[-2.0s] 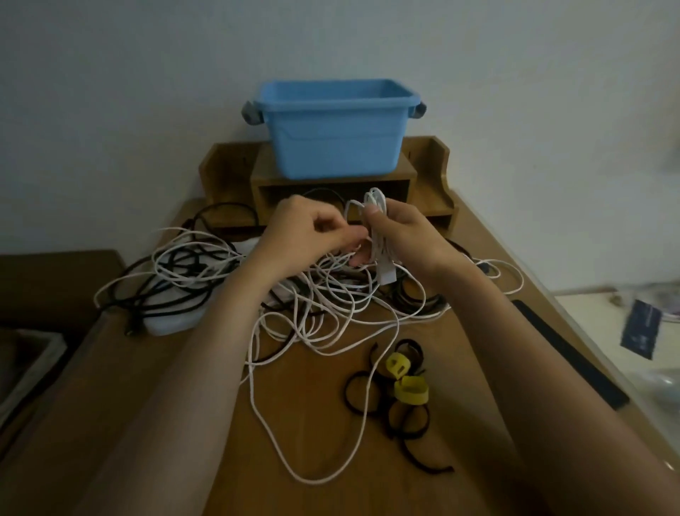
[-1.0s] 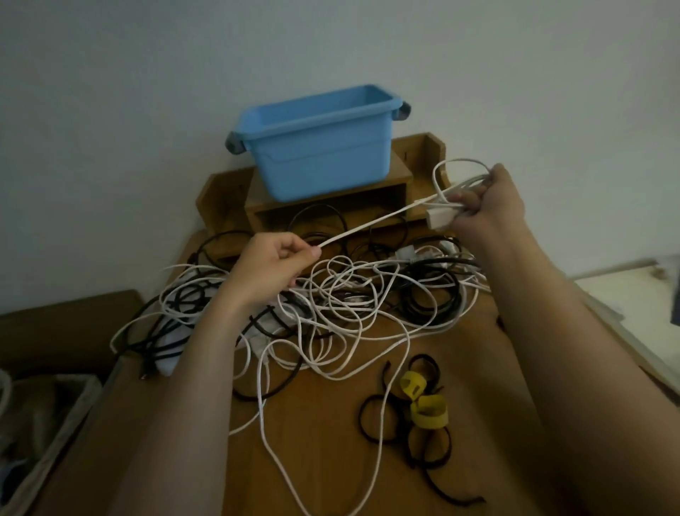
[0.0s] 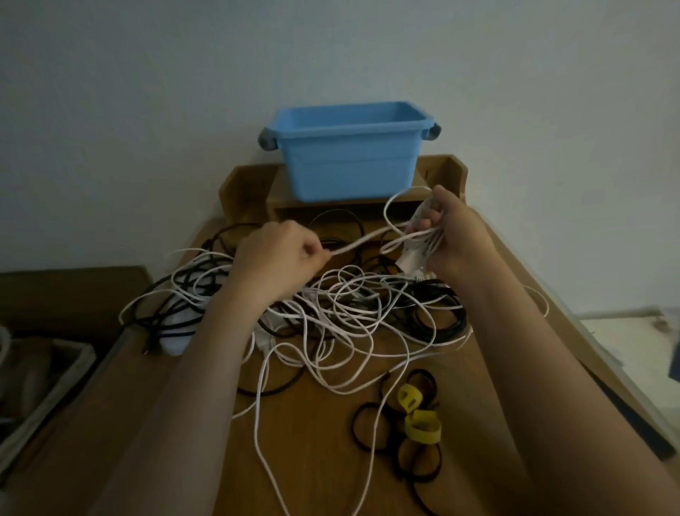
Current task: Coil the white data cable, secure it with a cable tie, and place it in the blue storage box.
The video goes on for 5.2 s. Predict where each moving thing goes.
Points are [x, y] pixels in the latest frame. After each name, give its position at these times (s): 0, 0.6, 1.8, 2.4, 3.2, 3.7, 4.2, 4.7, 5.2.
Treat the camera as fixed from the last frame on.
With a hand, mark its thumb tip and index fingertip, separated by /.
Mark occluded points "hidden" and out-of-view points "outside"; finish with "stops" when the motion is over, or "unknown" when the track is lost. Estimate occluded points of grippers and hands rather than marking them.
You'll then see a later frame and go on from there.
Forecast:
white cable with plug: [412, 232] [398, 233] [355, 251] [346, 248] [469, 204] [416, 216] [405, 223] [365, 224] [372, 254]
left hand: [334, 246]/[328, 260] [362, 283]/[355, 300] [362, 256]/[350, 236] [336, 239]/[338, 237] [361, 280]/[364, 281] [258, 157]/[278, 163] [302, 227]/[302, 231] [370, 269]/[369, 265] [357, 247]/[346, 210]
right hand: [432, 190]/[431, 205] [386, 200]/[378, 215] [358, 223]/[352, 244] [357, 221]/[377, 253] [516, 172]/[507, 194] [440, 178]/[430, 201] [446, 185]/[438, 203] [353, 218]/[352, 234] [360, 235]/[356, 247]

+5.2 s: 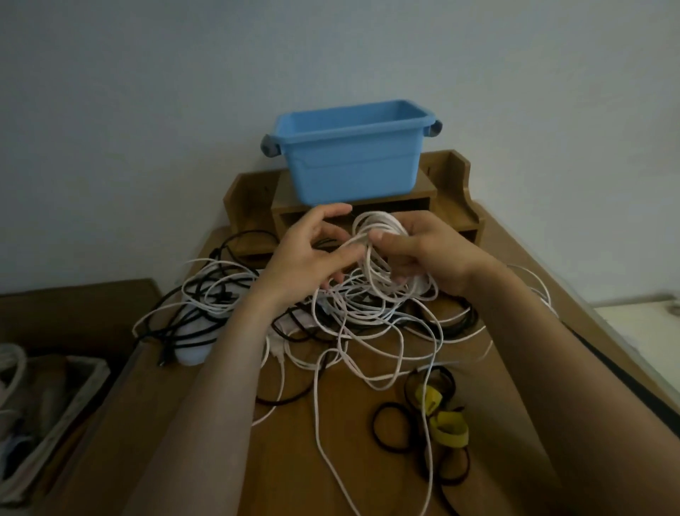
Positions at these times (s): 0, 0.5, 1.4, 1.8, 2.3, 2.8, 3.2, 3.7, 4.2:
white cable with plug: [382, 253] [363, 247] [504, 201] [488, 208] [365, 251] [401, 218] [381, 257] [363, 270] [347, 274]
left hand: [366, 247]/[353, 211] [353, 240]/[354, 234] [320, 233]/[324, 235] [372, 270]/[369, 276] [349, 213]/[354, 234] [365, 236]/[351, 214] [381, 260]/[386, 254] [375, 236]/[365, 266] [349, 251]/[361, 279]
right hand: [370, 235]/[365, 247] [370, 229]/[380, 253] [555, 181]/[551, 195] [494, 173]/[485, 181] [365, 214]/[358, 244] [414, 176]/[426, 204] [376, 220]/[381, 252] [356, 239]/[350, 231] [352, 254]/[347, 253]

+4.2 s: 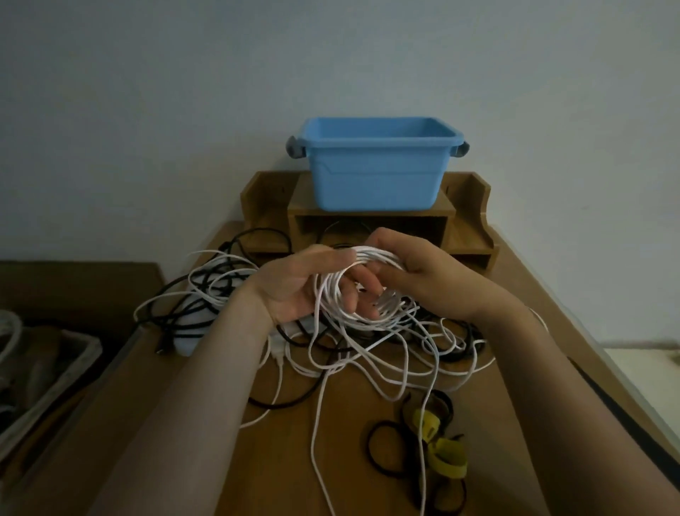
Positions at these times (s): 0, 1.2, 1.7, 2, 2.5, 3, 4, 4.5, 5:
white cable with plug: [361, 287] [269, 214] [345, 225] [311, 209] [309, 229] [354, 253] [294, 212] [345, 241] [331, 226]
left hand: [368, 265]/[375, 293] [248, 179]/[251, 206] [349, 205]/[356, 231] [294, 191]/[313, 193] [304, 205]/[302, 231] [365, 225]/[387, 247] [284, 187]/[291, 210] [369, 230]/[385, 242] [333, 208]/[346, 219]
right hand: [367, 267]/[362, 265] [402, 252]/[404, 274] [416, 201]/[398, 228] [444, 217]/[459, 227] [443, 214]/[431, 202] [363, 270]/[357, 210] [413, 254]/[413, 268] [387, 233]/[378, 241] [360, 276]/[364, 259]

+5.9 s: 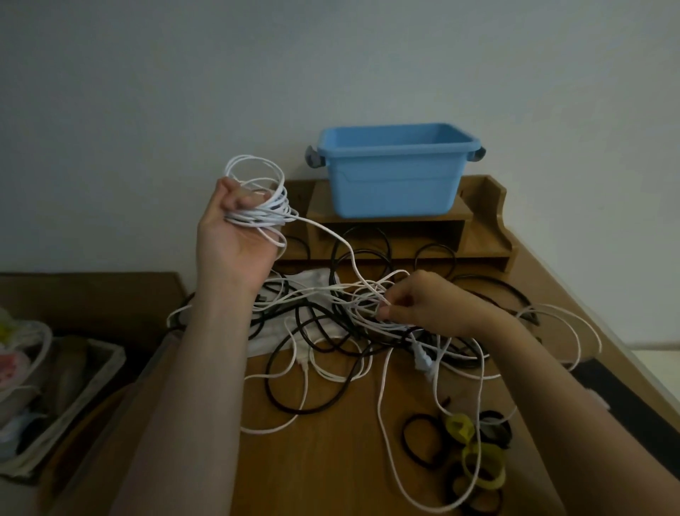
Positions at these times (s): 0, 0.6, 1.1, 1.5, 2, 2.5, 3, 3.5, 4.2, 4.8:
white cable with plug: [261, 203] [340, 243] [365, 251] [307, 222] [322, 221] [309, 226] [302, 219] [363, 240] [369, 303] [402, 344]
left hand: [232, 182]/[234, 185] [346, 226]/[353, 246] [372, 232]/[379, 253] [304, 200]/[309, 210] [331, 206]/[343, 221] [311, 211]/[324, 222] [307, 206]/[320, 217] [381, 229]/[393, 228] [389, 313]/[362, 328] [381, 319]/[393, 310]
right hand: [378, 312]/[379, 315] [461, 214]/[473, 232] [453, 198]/[446, 226] [460, 242]/[457, 248] [458, 229]/[454, 238] [471, 198]/[464, 214] [472, 230]/[477, 256] [412, 227]/[398, 226] [371, 343]/[345, 258] [398, 326]/[381, 318]

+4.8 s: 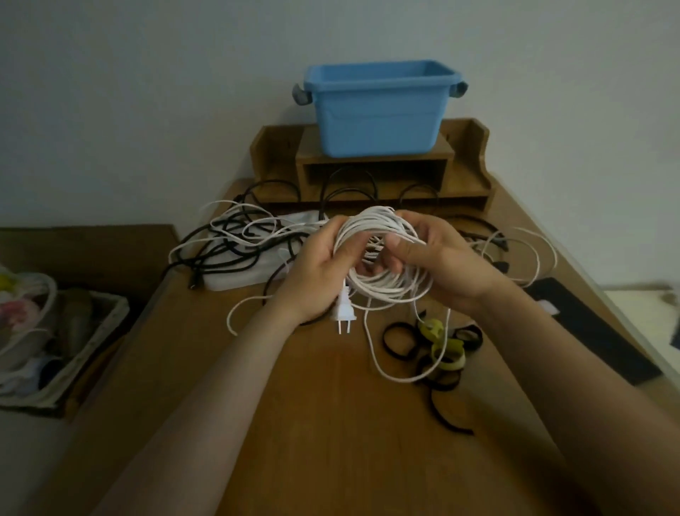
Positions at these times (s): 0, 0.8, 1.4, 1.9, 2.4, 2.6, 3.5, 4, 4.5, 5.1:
white cable with plug: [382, 255] [478, 254] [459, 267] [399, 333] [384, 312] [375, 308] [378, 328] [377, 316] [376, 318] [379, 314]
black velcro cable tie: [401, 340] [405, 340] [379, 283] [362, 244] [366, 244] [364, 257] [368, 267] [373, 268] [369, 269] [376, 260]
left hand: [365, 234]/[375, 228] [398, 341]/[407, 334] [375, 294]/[384, 268] [377, 281]/[365, 235] [379, 294]/[384, 247] [368, 287]/[375, 249] [360, 263]/[368, 250] [373, 275]/[384, 257] [370, 280]/[380, 257] [375, 290]/[383, 253]
right hand: [378, 237]/[365, 236] [489, 214]/[481, 228] [465, 229]/[450, 240] [395, 283]/[397, 310] [389, 272]/[379, 276] [388, 274]/[370, 259] [375, 288]/[376, 286] [386, 275]/[379, 270] [383, 280]/[367, 269] [384, 278]/[374, 268]

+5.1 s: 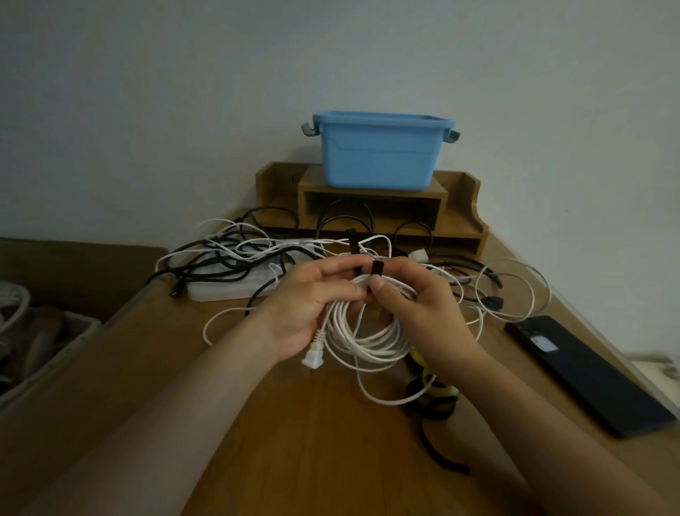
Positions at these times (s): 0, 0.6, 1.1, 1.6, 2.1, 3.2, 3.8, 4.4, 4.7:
white cable with plug: [367, 322] [372, 335] [372, 347] [373, 351] [376, 343] [373, 322] [371, 317] [374, 329] [377, 326]
black velcro cable tie: [367, 264] [361, 271] [359, 276] [356, 274] [372, 292] [364, 283] [366, 275] [364, 288] [373, 291]
left hand: [364, 295]/[374, 261] [359, 273]/[350, 233] [348, 267]/[352, 262] [346, 267]/[349, 259] [372, 279]/[375, 265] [366, 295]/[364, 256] [371, 289]/[356, 274] [361, 268]/[362, 265] [367, 294]/[373, 284]
right hand: [373, 282]/[364, 273] [371, 283]/[373, 274] [369, 288]/[375, 277] [362, 299]/[362, 298] [371, 296]/[375, 294] [376, 283]/[369, 280] [381, 281]/[374, 269] [377, 289]/[370, 279] [383, 283]/[377, 274]

